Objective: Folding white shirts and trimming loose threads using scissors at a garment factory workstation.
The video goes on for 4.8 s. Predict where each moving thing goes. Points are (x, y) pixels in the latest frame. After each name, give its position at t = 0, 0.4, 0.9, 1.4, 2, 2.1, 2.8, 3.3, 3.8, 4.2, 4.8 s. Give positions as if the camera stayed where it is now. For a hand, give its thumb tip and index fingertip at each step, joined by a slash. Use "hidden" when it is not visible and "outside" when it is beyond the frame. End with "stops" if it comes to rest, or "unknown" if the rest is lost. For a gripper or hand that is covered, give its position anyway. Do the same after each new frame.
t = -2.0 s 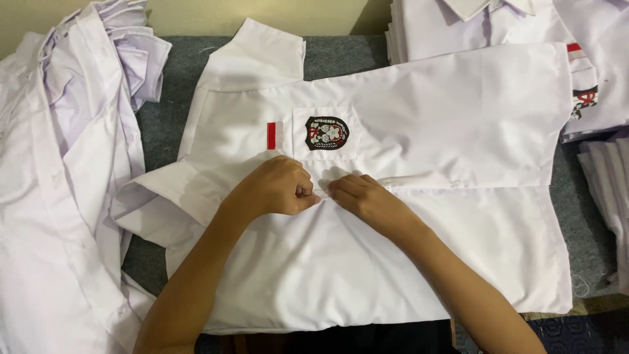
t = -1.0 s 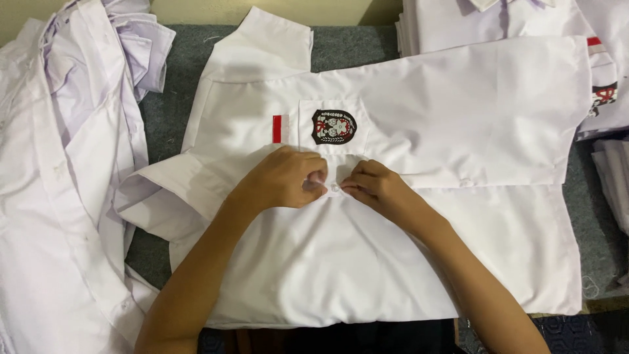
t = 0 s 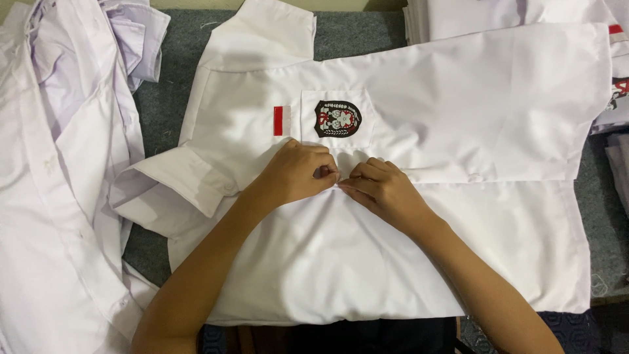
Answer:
left hand: (339, 176)/(331, 176) (339, 176)/(332, 176) (339, 176)/(332, 175) (328, 189)/(331, 177) (327, 189)/(321, 183) (326, 179)/(322, 182) (306, 205)/(302, 202) (315, 202)/(303, 197) (329, 175)/(314, 186) (402, 183)/(396, 177) (398, 178)/(398, 172)
right hand: (344, 188)/(345, 186) (345, 187)/(349, 191) (347, 187)/(347, 185) (364, 186)/(366, 180) (358, 192)/(357, 184) (361, 194)/(359, 183) (393, 187)/(383, 177) (460, 203)/(452, 172) (519, 180)/(523, 155) (415, 189)/(417, 180) (415, 181)/(418, 177)

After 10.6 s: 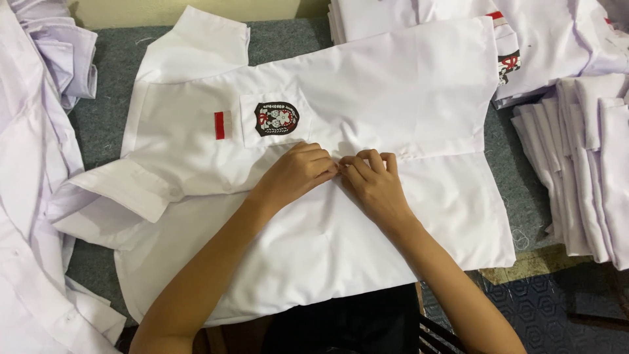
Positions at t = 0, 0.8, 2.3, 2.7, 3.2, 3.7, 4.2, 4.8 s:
left hand: (333, 172)/(329, 174) (337, 176)/(329, 175) (321, 180)/(322, 172) (326, 182)/(314, 187) (229, 103)/(211, 84) (181, 99)/(169, 84) (365, 163)/(367, 150) (399, 155)/(395, 153)
right hand: (343, 171)/(345, 173) (344, 175)/(346, 172) (459, 130)/(485, 142) (471, 116)/(486, 141) (469, 114)/(486, 146) (467, 120)/(494, 146) (423, 165)/(421, 151) (425, 152)/(424, 150)

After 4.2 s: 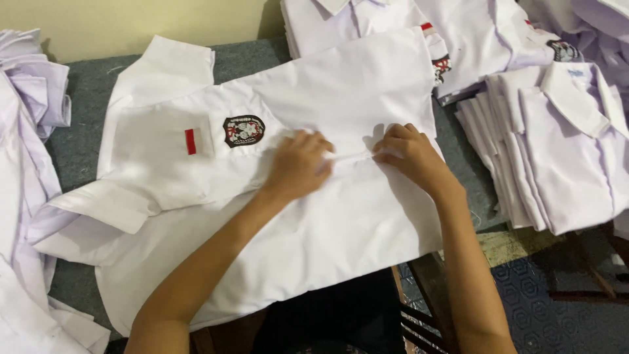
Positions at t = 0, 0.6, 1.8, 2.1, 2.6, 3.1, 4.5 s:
left hand: (328, 163)/(329, 151) (360, 153)/(356, 152) (359, 146)/(360, 151) stops
right hand: (380, 160)/(377, 147) (379, 148)/(378, 147) (370, 156)/(373, 154) stops

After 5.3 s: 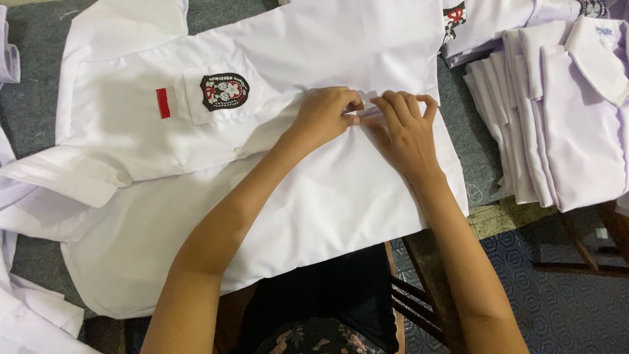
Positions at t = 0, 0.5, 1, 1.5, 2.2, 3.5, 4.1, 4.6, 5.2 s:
left hand: (357, 121)/(357, 113) (355, 126)/(358, 118) (355, 127)/(352, 114) (355, 130)/(353, 120) (342, 129)/(345, 129) (348, 121)/(344, 129) (354, 118)/(351, 120) (354, 120)/(346, 119) (377, 162)/(378, 140)
right hand: (364, 117)/(371, 102) (364, 119)/(367, 116) (364, 120)/(369, 119) (366, 119)/(374, 122) (366, 119)/(365, 124) (365, 123)/(368, 124) (368, 118)/(369, 119) (362, 128)/(370, 128) (438, 87)/(441, 98)

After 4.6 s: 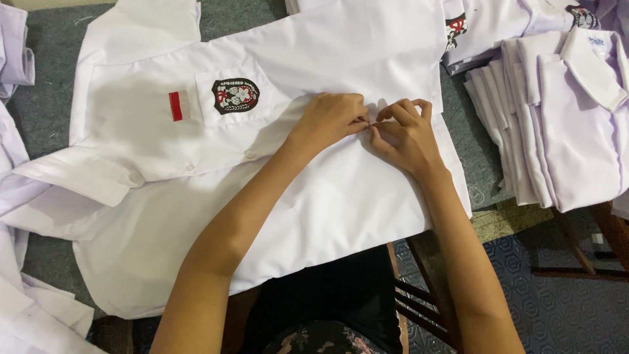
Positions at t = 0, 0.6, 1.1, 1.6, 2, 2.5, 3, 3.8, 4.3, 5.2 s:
white short-sleeved shirt with pocket badge: (278, 136) (277, 135) (275, 136) (274, 133) (277, 136) (277, 138) (279, 138) (273, 138) (251, 189) (247, 198)
left hand: (360, 124)/(352, 123) (381, 165)/(382, 143) (402, 209)/(386, 156) (315, 213)/(316, 170) (288, 219)/(293, 186) (198, 183)/(186, 150) (114, 235)/(115, 229) (57, 218)/(46, 223) outside (222, 293)/(247, 276)
right hand: (368, 131)/(375, 132) (440, 93)/(442, 104) (424, 93)/(441, 100) (426, 93)/(436, 111) (425, 97)/(437, 108) (433, 108)/(443, 109) (434, 103)/(446, 114) (458, 108)/(460, 131) (444, 256)/(435, 241) (341, 133)/(359, 140)

